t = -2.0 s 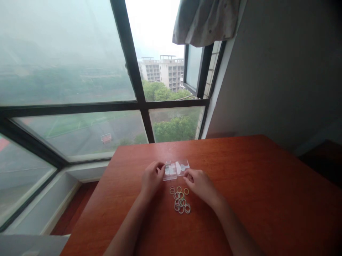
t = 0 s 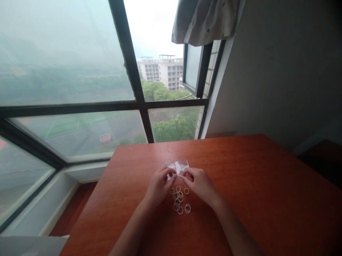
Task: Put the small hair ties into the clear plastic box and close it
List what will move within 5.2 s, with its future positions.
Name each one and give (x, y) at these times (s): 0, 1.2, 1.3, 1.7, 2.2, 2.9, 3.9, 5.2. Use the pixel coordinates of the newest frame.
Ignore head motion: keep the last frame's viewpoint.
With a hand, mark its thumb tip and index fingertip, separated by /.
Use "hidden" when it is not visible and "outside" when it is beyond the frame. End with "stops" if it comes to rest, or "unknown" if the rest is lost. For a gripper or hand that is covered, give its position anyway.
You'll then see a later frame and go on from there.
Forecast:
small pale green hair tie: (180, 199) (180, 199) (180, 199) (181, 200) (181, 201) (179, 184) (162, 168) hidden
left hand: (175, 176)/(176, 177) (163, 168)/(164, 168) (163, 168)/(164, 168) (163, 169)/(164, 169) (163, 170)/(165, 170) (166, 170)/(167, 170) (162, 167)/(162, 169) (166, 173)/(167, 174)
right hand: (184, 177)/(183, 179) (185, 193)/(181, 193) (185, 193)/(181, 193) (184, 192)/(181, 195) (185, 193)/(182, 194) (183, 182)/(182, 184) (184, 176)/(183, 177) (188, 190)/(187, 190)

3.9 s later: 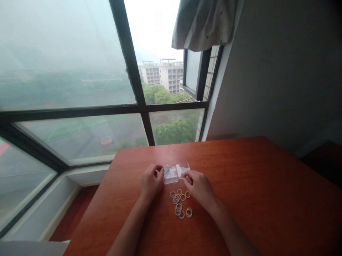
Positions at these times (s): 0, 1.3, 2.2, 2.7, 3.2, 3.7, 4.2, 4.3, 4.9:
small yellow hair tie: (188, 194) (187, 195) (179, 181) hidden hidden hidden hidden hidden hidden
small pale yellow hair tie: (177, 198) (177, 198) (177, 198) (177, 198) (177, 198) (179, 185) (177, 179) (169, 176) hidden
left hand: (163, 170)/(163, 172) (167, 176)/(168, 177) (177, 183)/(178, 185) (164, 178)/(165, 179) (163, 177)/(165, 178) (169, 177)/(170, 179) (173, 181)/(174, 184) (169, 177)/(170, 180) (164, 177)/(165, 178)
right hand: (185, 179)/(184, 180) (189, 193)/(188, 193) (183, 182)/(182, 184) (180, 194)/(178, 195) (182, 196)/(178, 196) (182, 186)/(181, 187) (182, 181)/(181, 182) (183, 181)/(181, 182) (183, 187)/(180, 188)

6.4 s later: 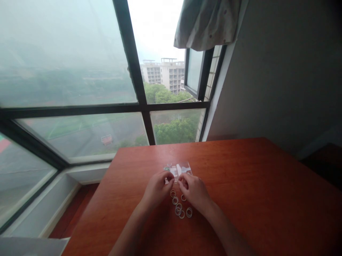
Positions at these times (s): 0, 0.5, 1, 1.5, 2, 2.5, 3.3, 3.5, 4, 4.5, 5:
small cream hair tie: (176, 180) (166, 175) hidden hidden hidden hidden hidden hidden hidden hidden hidden
small pale green hair tie: (173, 193) (173, 193) (176, 188) (178, 179) (164, 174) hidden hidden hidden hidden hidden hidden
small pale yellow hair tie: (179, 206) (179, 206) (179, 206) (179, 206) (179, 206) (179, 206) (180, 195) (180, 186) (178, 178) (167, 176) hidden
left hand: (172, 181)/(173, 183) (165, 176)/(166, 178) (167, 176)/(168, 177) (174, 181)/(175, 184) (164, 175)/(165, 176) (164, 176)/(166, 177) (167, 177)/(168, 179) (172, 179)/(173, 181) (173, 179)/(173, 183) (165, 177)/(166, 179) (165, 177)/(166, 178)
right hand: (180, 182)/(180, 183) (175, 192)/(176, 193) (179, 186)/(179, 188) (181, 180)/(181, 182) (182, 182)/(181, 184) (183, 197)/(182, 199) (183, 193)/(183, 195) (182, 184)/(182, 187) (183, 180)/(183, 183) (184, 181)/(183, 183) (182, 189)/(182, 191)

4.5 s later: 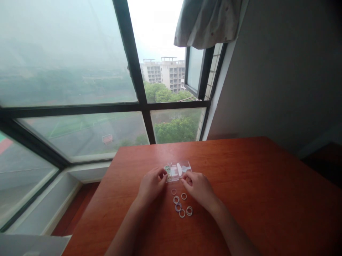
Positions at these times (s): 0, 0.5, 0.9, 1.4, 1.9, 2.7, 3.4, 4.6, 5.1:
small light blue hair tie: (176, 200) (176, 200) (176, 200) (177, 200) (177, 200) (176, 201) (179, 180) (168, 171) hidden
small cream hair tie: (184, 196) (184, 196) (184, 196) (184, 196) (184, 196) (184, 196) (184, 196) (184, 197) (180, 177)
left hand: (165, 176)/(166, 178) (165, 176)/(166, 177) (165, 175)/(166, 177) (165, 176)/(167, 177) (166, 176)/(168, 177) (166, 176)/(168, 177) (178, 181)/(178, 183) (167, 174)/(169, 173) (176, 178)/(177, 180)
right hand: (184, 180)/(184, 182) (182, 188)/(182, 190) (178, 198)/(177, 197) (181, 196)/(177, 196) (181, 197)/(176, 197) (180, 198)/(176, 198) (182, 181)/(181, 182) (187, 196)/(185, 196) (183, 179)/(183, 180)

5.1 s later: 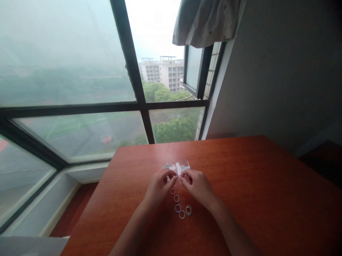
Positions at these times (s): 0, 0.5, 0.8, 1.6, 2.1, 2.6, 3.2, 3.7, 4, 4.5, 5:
small cream hair tie: (179, 177) (179, 178) (169, 171) hidden hidden hidden hidden hidden hidden hidden hidden
small white hair tie: (176, 198) (176, 198) (176, 198) (177, 198) (179, 185) (176, 177) (168, 171) hidden hidden hidden hidden
small pale blue hair tie: (189, 210) (189, 210) (189, 210) (189, 210) (189, 210) (189, 210) (189, 210) (189, 210) (189, 210) (182, 184) (179, 178)
small white hair tie: (188, 212) (188, 212) (188, 212) (188, 212) (188, 212) (188, 212) (188, 212) (188, 212) (189, 211) (186, 203) (186, 203)
left hand: (175, 178)/(176, 179) (177, 180)/(177, 182) (168, 172)/(169, 173) (167, 173)/(169, 173) (169, 175)/(171, 173) (173, 177)/(174, 178) (167, 173)/(168, 173) (165, 172)/(166, 173) (165, 172)/(167, 173) (171, 175)/(171, 177) (176, 180)/(177, 183)
right hand: (182, 178)/(182, 180) (181, 179)/(181, 180) (184, 178)/(182, 179) (179, 195)/(176, 195) (181, 184)/(180, 186) (182, 178)/(182, 179) (185, 185)/(183, 187) (188, 205)/(185, 204) (191, 208)/(189, 209) (184, 183)/(182, 183) (183, 179)/(182, 179)

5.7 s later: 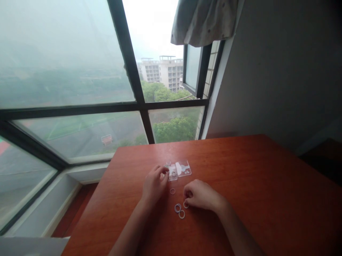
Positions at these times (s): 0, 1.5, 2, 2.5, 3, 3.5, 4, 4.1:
small white hair tie: (186, 204) (178, 178) (168, 169) hidden hidden hidden hidden hidden
small white hair tie: (182, 214) (182, 214) (182, 214) (184, 213) (181, 183) (179, 178) (173, 174) (173, 174)
left hand: (166, 174)/(169, 174) (174, 177)/(175, 180) (167, 171)/(169, 171) (166, 172)/(169, 172) (171, 175)/(172, 176) (177, 180)/(178, 183) (169, 175)/(171, 178) (170, 175)/(171, 177)
right hand: (189, 202)/(187, 202) (182, 178)/(182, 179) (186, 199)/(185, 199) (185, 211)/(183, 211) (183, 182)/(182, 184) (181, 178)/(182, 180) (184, 181)/(182, 182) (184, 182)/(182, 184)

